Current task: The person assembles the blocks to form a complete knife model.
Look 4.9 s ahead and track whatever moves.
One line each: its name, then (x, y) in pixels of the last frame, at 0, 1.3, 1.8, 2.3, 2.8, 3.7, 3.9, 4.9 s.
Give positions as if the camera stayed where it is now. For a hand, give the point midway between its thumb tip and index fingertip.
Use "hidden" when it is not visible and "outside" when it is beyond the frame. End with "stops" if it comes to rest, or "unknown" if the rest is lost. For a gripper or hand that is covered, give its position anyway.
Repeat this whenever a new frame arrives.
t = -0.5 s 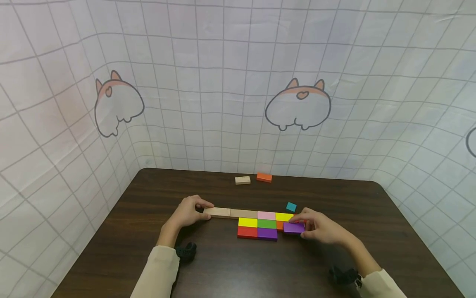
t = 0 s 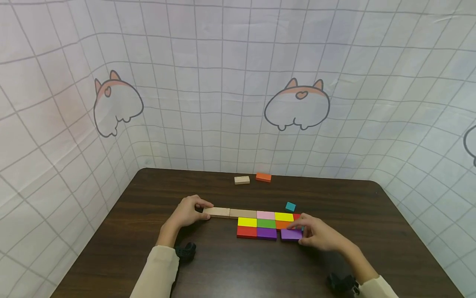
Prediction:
short plain wooden block: (242, 180) (242, 180) (242, 180) (242, 180) (242, 180) (241, 182) (241, 183) (255, 195)
right hand: (290, 232) (288, 233) (284, 221) (262, 193) (248, 181) (242, 181) (243, 183) (256, 194)

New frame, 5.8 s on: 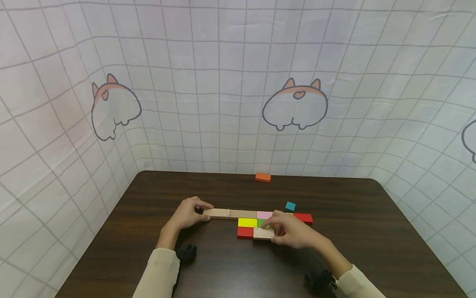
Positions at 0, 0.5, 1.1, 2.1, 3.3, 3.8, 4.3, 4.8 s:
short plain wooden block: (263, 233) (257, 243) (251, 242) (249, 242) stops
right hand: (264, 232) (259, 240) (254, 240) (252, 240) (264, 195) (266, 183) (263, 178) (262, 177)

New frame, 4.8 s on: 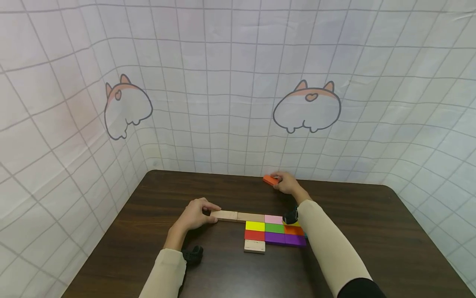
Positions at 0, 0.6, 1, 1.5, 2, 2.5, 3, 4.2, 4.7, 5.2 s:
orange rectangular block: (271, 180) (272, 183) (274, 186) (280, 200) (287, 215) (291, 221) (294, 227) (281, 252) (278, 248) (277, 248)
right hand: (271, 179) (273, 182) (275, 185) (280, 199) (285, 213) (290, 220) (294, 224) (282, 249) stops

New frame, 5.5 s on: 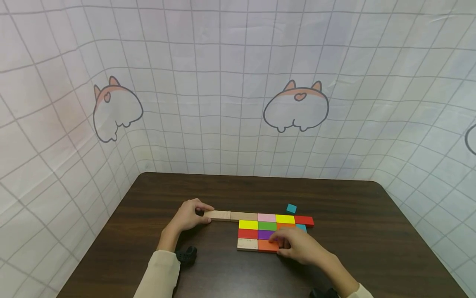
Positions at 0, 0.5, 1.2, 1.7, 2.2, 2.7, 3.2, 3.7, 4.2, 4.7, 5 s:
small teal square block: (292, 209) (292, 209) (292, 209) (292, 208) (292, 205) (292, 205) (292, 204) (297, 205) (298, 224) (293, 243) (291, 247)
right hand: (271, 244) (273, 241) (293, 207) (288, 204) (289, 202) (290, 203) (289, 202) (294, 204) (295, 222) (290, 240) (288, 243)

